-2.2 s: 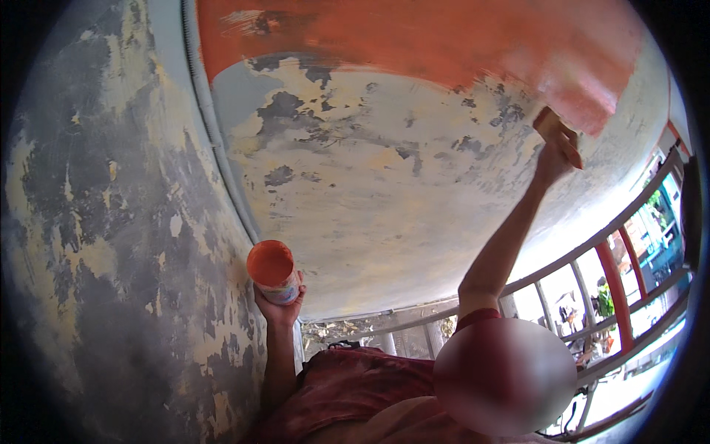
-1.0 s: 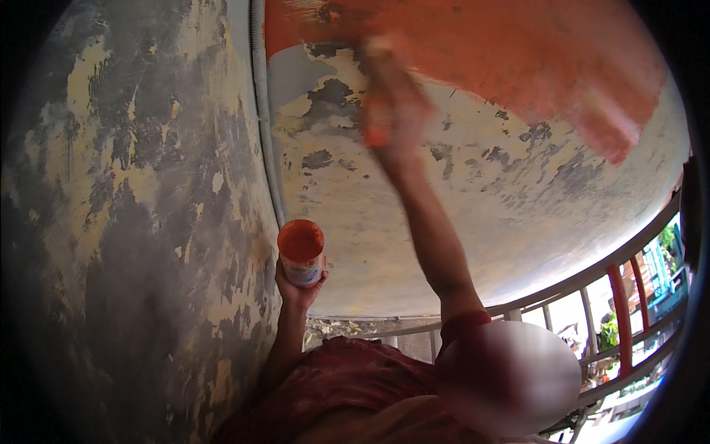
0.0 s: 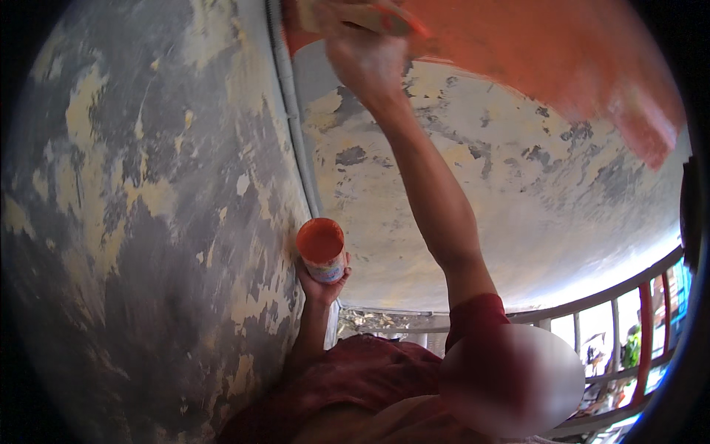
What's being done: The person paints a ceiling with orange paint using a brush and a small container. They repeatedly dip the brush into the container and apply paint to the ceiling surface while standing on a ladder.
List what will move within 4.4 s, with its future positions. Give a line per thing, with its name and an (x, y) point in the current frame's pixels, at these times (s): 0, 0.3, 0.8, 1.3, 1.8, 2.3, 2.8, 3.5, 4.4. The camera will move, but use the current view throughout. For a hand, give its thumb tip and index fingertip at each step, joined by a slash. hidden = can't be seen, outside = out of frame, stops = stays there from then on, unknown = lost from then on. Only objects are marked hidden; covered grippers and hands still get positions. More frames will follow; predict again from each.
wooden paintbrush: (353, 17) (527, 66) (349, 26) (532, 107) (298, 77) (542, 135) (342, 62) hidden outside
right hand: (329, 6)/(333, 1) (510, 49)/(514, 40) (318, 22)/(322, 14) (531, 98)/(531, 88) (311, 85)/(303, 59) (523, 106)/(529, 103) (332, 74)/(324, 56) outside outside

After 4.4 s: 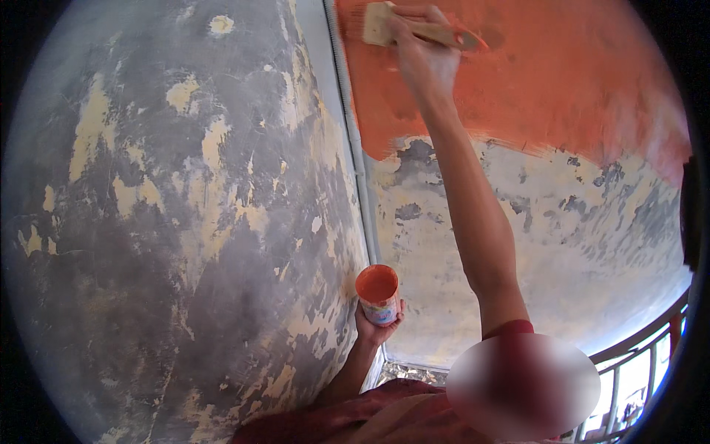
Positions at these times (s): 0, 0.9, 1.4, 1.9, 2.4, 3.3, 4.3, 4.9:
wooden paintbrush: (413, 29) (399, 140) (631, 220) (367, 147) (623, 211) (648, 239) (623, 183) (531, 154)
right hand: (392, 26)/(396, 24) (402, 136)/(401, 126) (627, 205)/(630, 198) (365, 160)/(363, 144) (618, 193)/(620, 193) (645, 230)/(644, 224) (623, 185)/(623, 179) (535, 160)/(534, 147)

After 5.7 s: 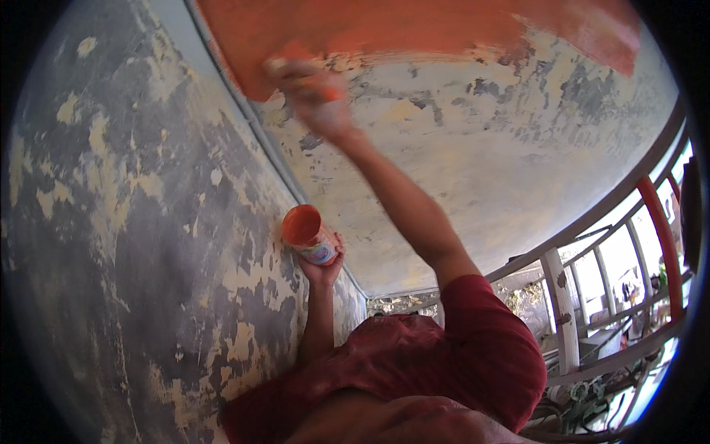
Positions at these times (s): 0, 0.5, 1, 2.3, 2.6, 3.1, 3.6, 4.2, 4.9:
wooden paintbrush: (297, 78) (579, 90) (530, 61) (469, 38) (407, 48) (536, 80) (296, 101) (601, 150) (600, 183)
small orange paint container: (308, 234) (326, 227) (334, 224) (326, 224) (318, 227) (315, 230) (305, 234) (311, 244) (336, 240)
left hand: (296, 242)/(317, 225) (316, 231)/(338, 217) (321, 228)/(344, 214) (313, 230)/(333, 215) (308, 232)/(328, 216) (303, 238)/(324, 221) (296, 240)/(315, 223) (305, 247)/(323, 230) (327, 243)/(347, 229)
right hand: (303, 88)/(290, 79) (575, 86)/(573, 79) (532, 62)/(530, 53) (463, 42)/(455, 24) (415, 55)/(408, 43) (541, 84)/(542, 75) (299, 108)/(291, 97) (603, 145)/(603, 143) (609, 181)/(606, 175)

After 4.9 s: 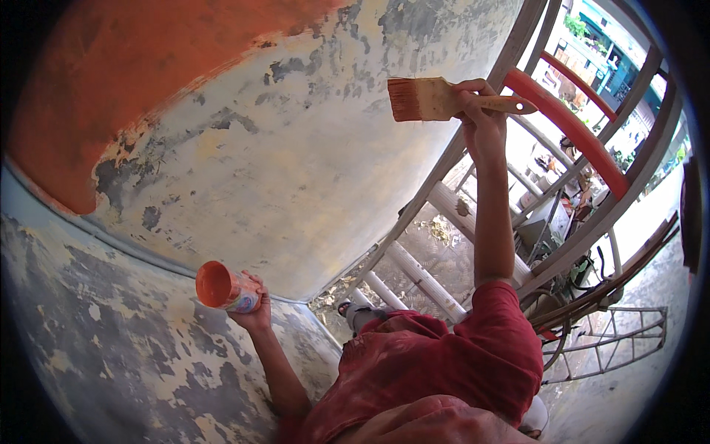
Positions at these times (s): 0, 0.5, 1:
wooden paintbrush: (453, 101) (451, 99) (434, 115)
small orange paint container: (227, 289) (270, 262) (334, 219)
left hand: (222, 296)/(231, 272) (266, 271)/(281, 247) (317, 228)/(337, 208)
right hand: (463, 94)/(457, 89) (469, 92)/(462, 86) (448, 106)/(437, 98)

